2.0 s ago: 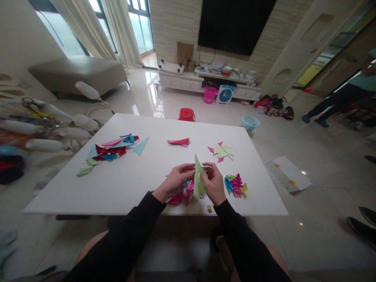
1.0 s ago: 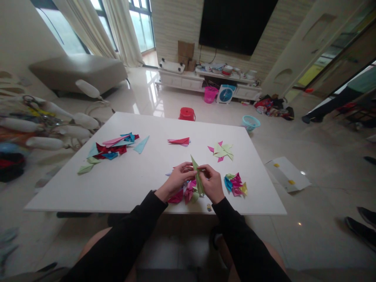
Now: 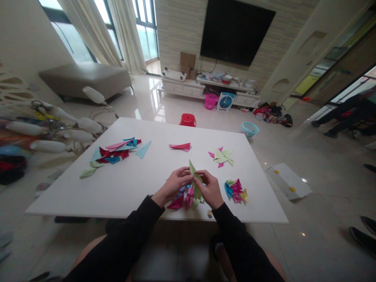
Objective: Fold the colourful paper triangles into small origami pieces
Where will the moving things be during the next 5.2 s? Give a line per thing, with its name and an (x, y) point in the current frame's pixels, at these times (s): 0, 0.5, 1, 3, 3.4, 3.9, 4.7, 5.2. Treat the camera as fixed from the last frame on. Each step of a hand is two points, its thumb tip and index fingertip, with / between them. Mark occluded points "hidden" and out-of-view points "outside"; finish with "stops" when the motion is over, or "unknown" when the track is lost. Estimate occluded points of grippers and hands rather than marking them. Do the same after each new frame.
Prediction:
light green paper airplane: (195, 175) (195, 180) (192, 182) (181, 145) stops
dark red origami piece: (122, 154) (122, 154) (122, 154) hidden (124, 154) (140, 154) (194, 173) (196, 173)
right hand: (194, 178)/(194, 175) (197, 177)/(199, 171) (195, 179)/(196, 175) (197, 181)/(195, 181) (193, 182)/(191, 181) (198, 181)/(196, 181) (200, 173)/(198, 170) (203, 176)/(200, 177)

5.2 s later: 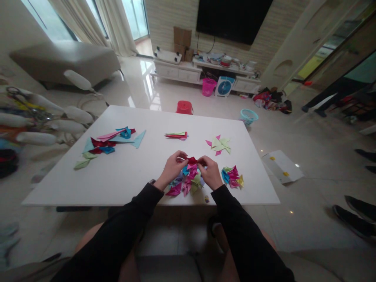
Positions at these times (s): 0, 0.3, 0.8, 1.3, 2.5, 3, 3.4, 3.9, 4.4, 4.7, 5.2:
dark red origami piece: (192, 161) (194, 158) (194, 159) (196, 161) (240, 171) stops
shiny blue origami piece: (107, 150) (107, 150) (107, 150) (107, 150) (107, 150) (107, 150) (107, 150) (107, 150) (123, 148) (132, 147) (182, 160)
left hand: (189, 161)/(187, 158) (192, 162)/(191, 157) (194, 162)/(193, 159) (195, 164)/(195, 161) (183, 163)/(184, 159) (183, 163)/(185, 160) (180, 168)/(185, 165) (139, 160)/(137, 155) unknown
right hand: (199, 164)/(197, 165) (201, 162)/(199, 163) (198, 163)/(197, 162) (198, 164)/(197, 165) (245, 172)/(245, 172) (244, 172)/(242, 171) (225, 167)/(223, 156) (199, 171)/(193, 159) (205, 169)/(200, 154) (209, 165)/(209, 148) (203, 165)/(203, 150)

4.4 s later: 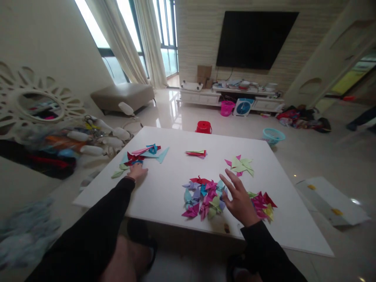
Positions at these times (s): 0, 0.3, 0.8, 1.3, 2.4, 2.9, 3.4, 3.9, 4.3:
shiny blue origami piece: (151, 161) (159, 160) (203, 177) (208, 180) (211, 183) (216, 185) (221, 188) (271, 196) (280, 214)
right hand: (226, 189)/(221, 173) (230, 185)/(230, 167) (224, 185)/(224, 169) (217, 188)/(214, 178) (214, 188)/(210, 185) (216, 189)/(213, 188) (222, 189)/(219, 189) (274, 197)/(272, 198) (287, 216)/(285, 216)

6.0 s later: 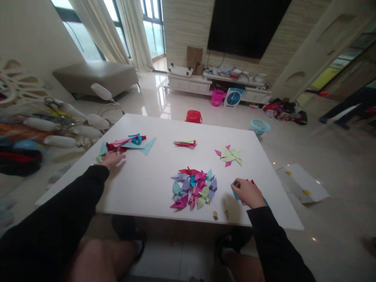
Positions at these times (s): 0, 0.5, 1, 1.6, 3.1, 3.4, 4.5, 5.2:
dark red origami piece: hidden (165, 162) (202, 179) (198, 176) (201, 178) (200, 179) (200, 177) (218, 177)
right hand: (233, 185)/(234, 186) (226, 182)/(226, 184) (203, 186)/(201, 173) (202, 178)/(203, 177) (203, 180)/(203, 183) (204, 179)/(205, 183) (202, 182)/(202, 185) (220, 177)/(219, 179)

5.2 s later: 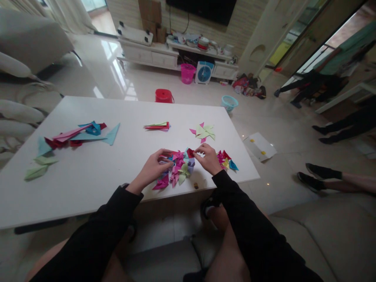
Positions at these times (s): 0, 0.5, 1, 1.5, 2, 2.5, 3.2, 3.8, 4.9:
dark red origami piece: (191, 153) (230, 155) (231, 159) stops
light green origami piece: (36, 172) (36, 172) (36, 172) (36, 172) (33, 174) (75, 162) (162, 160) (175, 171) (228, 176)
left hand: (176, 163)/(174, 155) (174, 160)/(172, 156) (165, 158)/(164, 155) (124, 153)/(124, 150) (48, 180)/(41, 172) (81, 161)/(73, 157) (163, 156)/(167, 151) (176, 165)/(177, 162) (168, 159)/(169, 157)
right hand: (195, 153)/(194, 155) (233, 155)/(232, 156) (233, 158)/(235, 159) (215, 151)/(216, 150) (193, 176)/(191, 176) (192, 170)/(190, 169) (196, 150)/(196, 148) (176, 172)/(178, 170) (230, 176)/(229, 175)

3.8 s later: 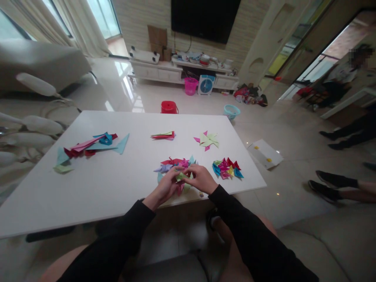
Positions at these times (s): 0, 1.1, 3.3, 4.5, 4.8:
light green origami piece: (182, 177) (233, 182) (233, 178) stops
light green origami piece: (63, 169) (63, 169) (87, 156) (182, 168) (185, 170)
left hand: (182, 172)/(183, 168) (174, 166)/(175, 163) (113, 155)/(113, 153) (184, 170)/(184, 169) (187, 172)/(184, 172)
right hand: (182, 178)/(184, 177) (235, 183)/(234, 181) (203, 180)/(200, 178) (186, 172)/(182, 169) (188, 171)/(187, 173)

